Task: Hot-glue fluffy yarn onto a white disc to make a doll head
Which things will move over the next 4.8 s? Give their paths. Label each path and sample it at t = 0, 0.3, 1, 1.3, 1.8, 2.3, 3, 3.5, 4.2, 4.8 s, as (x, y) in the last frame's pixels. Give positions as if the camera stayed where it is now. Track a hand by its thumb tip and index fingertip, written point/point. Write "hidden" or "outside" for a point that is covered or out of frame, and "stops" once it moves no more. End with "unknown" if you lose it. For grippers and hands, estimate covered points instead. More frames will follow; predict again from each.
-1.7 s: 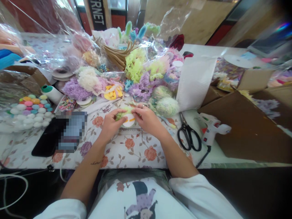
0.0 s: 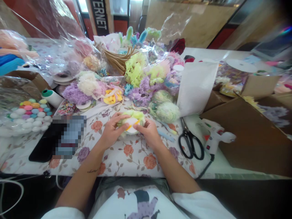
white disc with fluffy green yarn and yellow clip: (132, 122) (135, 117) (132, 120) (133, 122) (134, 120) (137, 116) (140, 115) (140, 114) (139, 118) (138, 117)
left hand: (129, 123)/(130, 117) (127, 122)/(128, 115) (129, 123)/(129, 115) (129, 124)/(130, 116) (128, 123)/(129, 116) (130, 124)/(130, 115) (133, 127)/(133, 116) (129, 123)/(132, 117) (131, 124)/(133, 125) (128, 121)/(128, 120)
right hand: (133, 125)/(134, 118) (136, 121)/(138, 114) (134, 123)/(135, 116) (134, 124)/(135, 117) (135, 122)/(137, 115) (138, 120)/(140, 113) (141, 117)/(143, 113) (142, 117)/(145, 113) (138, 120)/(141, 114) (138, 120)/(141, 113)

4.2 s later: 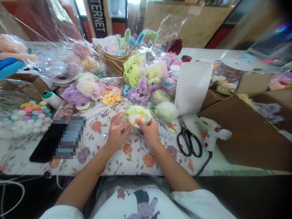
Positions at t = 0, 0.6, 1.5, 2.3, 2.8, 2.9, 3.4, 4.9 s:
white disc with fluffy green yarn and yellow clip: (137, 117) (136, 116) (135, 116) (136, 115) (137, 115) (136, 115) (135, 118) (127, 121)
left hand: (129, 123)/(132, 124) (127, 121)/(126, 120) (125, 120)/(127, 119) (120, 117)/(121, 115) (110, 111)/(113, 116) (112, 112)/(114, 114) (109, 111)/(109, 114) (127, 124)/(124, 116)
right hand: (136, 119)/(139, 113) (136, 119)/(139, 112) (135, 119)/(138, 112) (137, 117)/(141, 112) (137, 117)/(140, 113) (137, 117)/(140, 113) (137, 119)/(138, 113) (132, 124)/(135, 118)

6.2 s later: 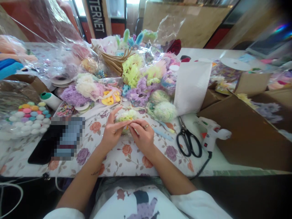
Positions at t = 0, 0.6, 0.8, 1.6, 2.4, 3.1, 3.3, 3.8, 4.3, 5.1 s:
white disc with fluffy green yarn and yellow clip: (126, 117) (128, 120) (128, 120) (126, 121) stops
white hot glue gun: (214, 131) (214, 131) (214, 131) (214, 131) (220, 133) (152, 134) (150, 135) (149, 134) (151, 134) (153, 134)
left hand: (124, 124)/(131, 121) (126, 123)/(128, 116) (126, 123)/(128, 116) (123, 122)/(127, 120) (123, 122)/(125, 120) stops
right hand: (131, 126)/(128, 126) (129, 128)/(126, 129) (130, 127)/(126, 127) (207, 138)/(217, 136) (198, 131)/(199, 133) (143, 141)/(142, 146) (142, 141)/(142, 145) (141, 141)/(143, 145) (143, 141)/(145, 149) (144, 140)/(144, 141)

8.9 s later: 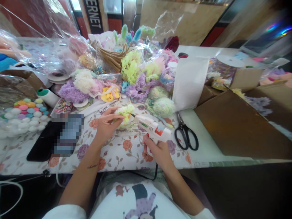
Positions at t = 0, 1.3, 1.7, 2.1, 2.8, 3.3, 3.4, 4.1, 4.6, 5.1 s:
white hot glue gun: (153, 127) (154, 128) (156, 128) (208, 131) (209, 124) stops
left hand: (124, 118)/(125, 117) (123, 118)/(123, 116) (119, 116)/(118, 113) (117, 115)/(114, 111) unknown
right hand: (143, 135)/(145, 141) (144, 135)/(144, 141) (146, 134)/(144, 135) (196, 134)/(195, 135) (201, 129)/(203, 131) (149, 130)/(146, 127) (139, 127)/(135, 125) (127, 121)/(124, 123) (125, 123)/(123, 124) (126, 120)/(125, 122)

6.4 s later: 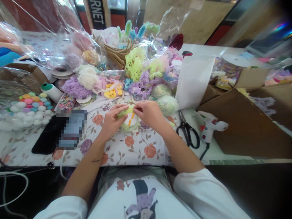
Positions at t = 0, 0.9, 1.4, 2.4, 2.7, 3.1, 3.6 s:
white disc with fluffy green yarn and yellow clip: (129, 118) (129, 118) (127, 111) (134, 109) (134, 109) (133, 110) (136, 109)
left hand: (127, 115)/(129, 107) (127, 115)/(128, 106) (122, 110)/(119, 101) (130, 116)/(132, 108) (130, 116)/(131, 108) (130, 116)/(131, 110) (132, 117)/(132, 107)
right hand: (135, 109)/(134, 112) (134, 111)/(135, 114) (132, 110)/(135, 102) (132, 115)/(136, 109) (132, 116)/(136, 110) (131, 117)/(135, 112) (133, 114)/(137, 109)

